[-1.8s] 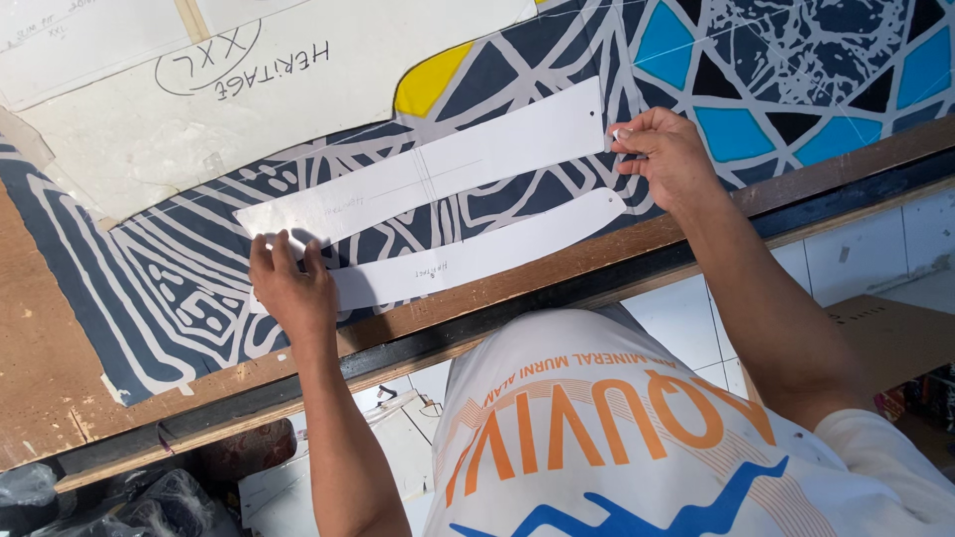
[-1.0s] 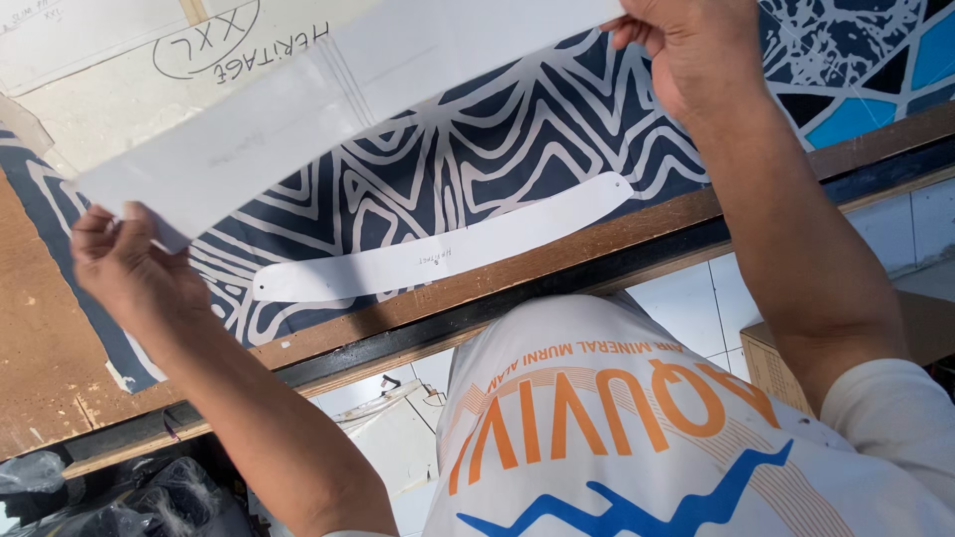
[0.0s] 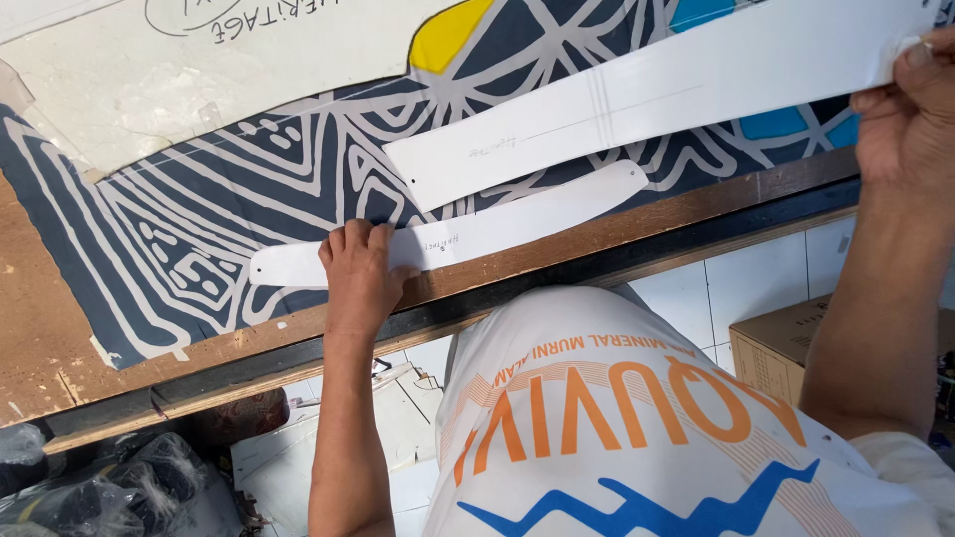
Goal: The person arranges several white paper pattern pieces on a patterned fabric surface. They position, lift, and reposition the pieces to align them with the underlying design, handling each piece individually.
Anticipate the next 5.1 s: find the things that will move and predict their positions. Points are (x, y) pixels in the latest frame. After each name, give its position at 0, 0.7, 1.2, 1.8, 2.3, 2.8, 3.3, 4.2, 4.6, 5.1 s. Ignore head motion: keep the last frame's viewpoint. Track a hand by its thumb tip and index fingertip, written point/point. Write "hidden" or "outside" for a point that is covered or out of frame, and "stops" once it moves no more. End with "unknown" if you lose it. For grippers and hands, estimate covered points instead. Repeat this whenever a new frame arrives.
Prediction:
wide white paper collar pattern: (603, 110) (686, 96) (490, 134) (442, 191) (439, 211) (438, 214) (442, 188) (292, 123) (337, 205) (434, 216)
narrow curved white paper pattern: (446, 242) (50, 273) (84, 289) (99, 308) (160, 266) (206, 253) (163, 255) (174, 268) stops
small white tailor's chalk: hidden hidden (696, 107) (628, 166) (620, 188) (616, 191) (668, 143) (599, 165) (569, 175) (607, 161)
left hand: (411, 273)/(390, 228) (106, 379)/(100, 384) (133, 307)/(114, 305) (150, 325)/(130, 316) (206, 297)/(184, 286) (241, 288)/(215, 280) (195, 289)/(169, 276) (376, 182)/(359, 160) (324, 228)/(307, 213) (282, 290)/(237, 298)
right hand: (901, 65)/(906, 74) (910, 115)/(905, 114) (687, 100)/(692, 100) (622, 163)/(626, 162) (614, 187)/(615, 189) (612, 190)/(613, 191) (664, 138)/(667, 138) (856, 113)/(883, 106) (561, 179)/(566, 174) (600, 164)/(605, 166)

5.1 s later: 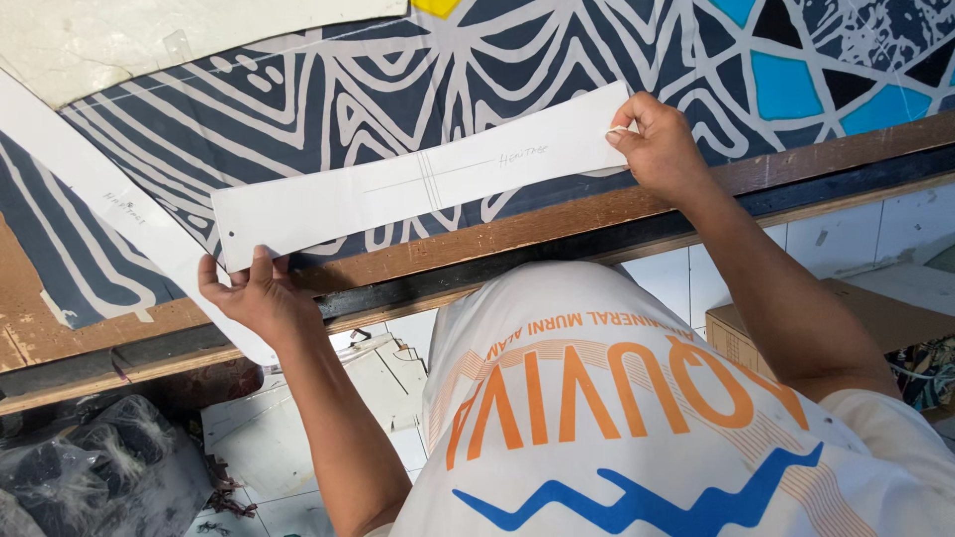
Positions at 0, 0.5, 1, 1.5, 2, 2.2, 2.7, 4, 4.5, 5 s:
narrow curved white paper pattern: (127, 207) (127, 207) (127, 207) (127, 207) (127, 207) (127, 207) (127, 207) (120, 209) (99, 210) (49, 195)
small white tailor's chalk: (616, 131) (630, 140) (632, 147) (640, 141) (641, 138) (647, 141) (650, 132) (699, 123) (746, 124) (686, 157)
left hand: (259, 251)/(208, 257) (269, 250)/(244, 249) (272, 257)/(244, 258) (266, 259)/(246, 256) (237, 272)/(242, 259) (229, 279)/(233, 265) (253, 280)/(242, 276) (253, 313)/(210, 330) (194, 343)/(175, 336) (177, 326)/(163, 325)
right hand: (609, 134)/(614, 136) (624, 140)/(630, 138) (630, 146)/(634, 144) (635, 143)/(641, 141) (638, 139)/(639, 136) (643, 140)/(644, 138) (648, 132)/(650, 133) (698, 119)/(706, 118) (740, 120)/(745, 122) (683, 158)/(691, 158)

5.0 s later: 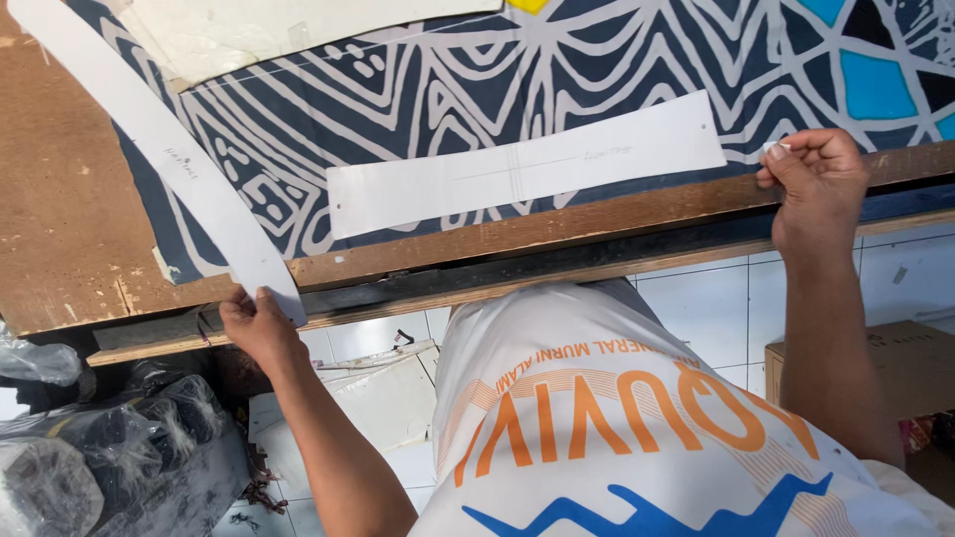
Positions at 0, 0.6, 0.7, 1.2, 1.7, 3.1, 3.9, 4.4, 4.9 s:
narrow curved white paper pattern: (176, 158) (179, 134) stops
small white tailor's chalk: (776, 146) (583, 186) (596, 191) (636, 182) (617, 190) (413, 283) (407, 283) (340, 184) (330, 162)
left hand: (260, 289)/(248, 287) (256, 240)/(238, 224) (284, 229)/(275, 209) (341, 216)/(342, 193) (324, 216)/(344, 195) (341, 206)/(347, 186) (334, 202)/(344, 186) (360, 175)/(390, 164) (361, 171)/(397, 159)
right hand: (772, 147)/(782, 147) (579, 196)/(581, 188) (595, 197)/(599, 192) (635, 187)/(640, 179) (616, 191)/(621, 196) (412, 286)/(415, 293) (406, 287)/(410, 290) (336, 195)/(337, 191) (330, 172)/(329, 163)

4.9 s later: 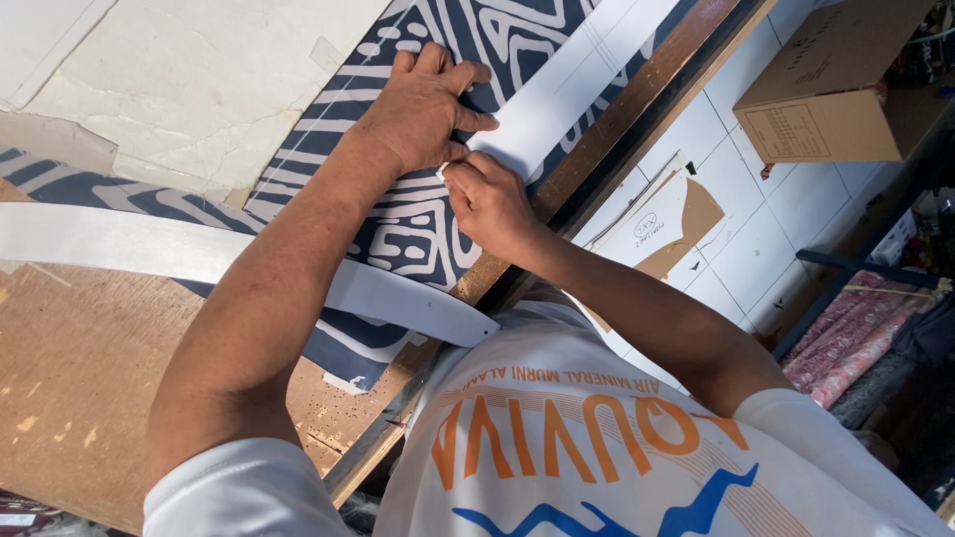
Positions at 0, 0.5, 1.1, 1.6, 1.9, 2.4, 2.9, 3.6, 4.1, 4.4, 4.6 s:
small white tailor's chalk: (443, 170) (508, 266) hidden hidden hidden hidden hidden hidden hidden hidden hidden
left hand: (458, 163)/(489, 125) (466, 165)/(492, 127) (475, 169)/(481, 153) (479, 197)/(481, 153) (484, 196)/(486, 153) (526, 170)/(522, 115) (522, 179)/(539, 118) (629, 65)/(637, 6) (662, 42)/outside outside outside
right hand: (448, 180)/(445, 171) (519, 272)/(510, 264) (519, 226)/(504, 229) (505, 233)/(503, 234) (576, 134)/(565, 144) (565, 160)/(558, 164) (656, 38)/(660, 41) (675, 28)/(678, 28) outside outside outside

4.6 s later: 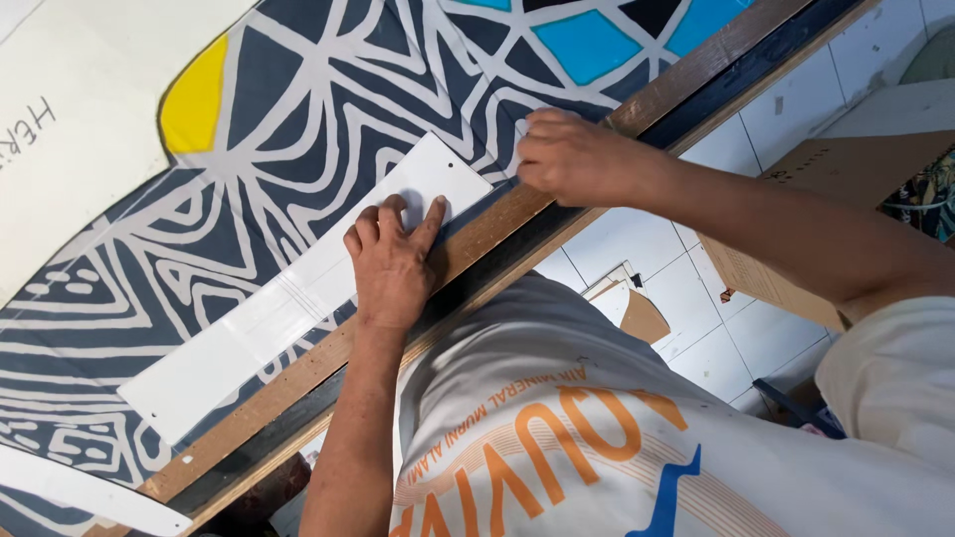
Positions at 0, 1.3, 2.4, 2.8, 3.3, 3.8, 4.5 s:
left hand: (423, 251)/(443, 201) (452, 218)/(456, 166) (218, 364)/(168, 372) (241, 355)/(179, 359) (263, 340)/(185, 359) (280, 329)/(226, 321) (373, 293)/(353, 247)
right hand: (544, 177)/(541, 180) (551, 225)/(543, 219) (146, 356)/(136, 363) (170, 364)/(155, 363) (233, 329)/(231, 323) (315, 244)/(290, 251) (373, 215)/(382, 211)

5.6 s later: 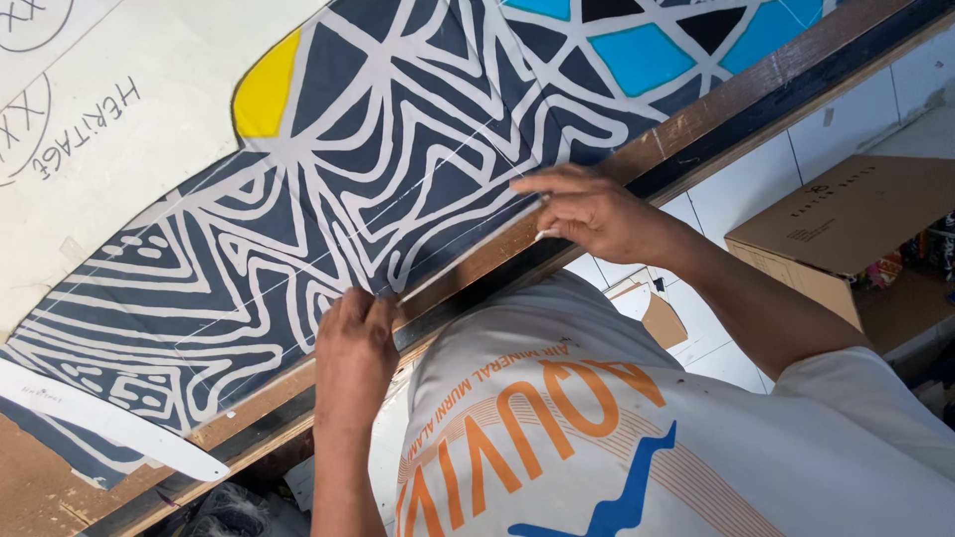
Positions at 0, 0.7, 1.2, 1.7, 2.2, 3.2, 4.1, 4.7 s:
wide white paper collar pattern: (440, 272) (447, 367) (541, 303) (704, 120) (608, 113) (606, 91) stops
narrow curved white paper pattern: (45, 395) (45, 395) (45, 395) (44, 386) (22, 395) (175, 419) (302, 190) (267, 172)
left hand: (382, 311)/(392, 300) (385, 418)/(375, 406) (205, 472)/(200, 469) (205, 436)/(168, 465) (153, 482)/(145, 473) (344, 397)/(333, 383) (135, 332)/(117, 332) (139, 345)/(123, 345)
right hand: (543, 233)/(547, 233) (524, 334)/(524, 334) (660, 197)/(658, 198) (748, 147)/(758, 140) (655, 198)/(661, 196) (378, 387)/(373, 375) (467, 97)/(484, 111) (465, 76)/(471, 90)

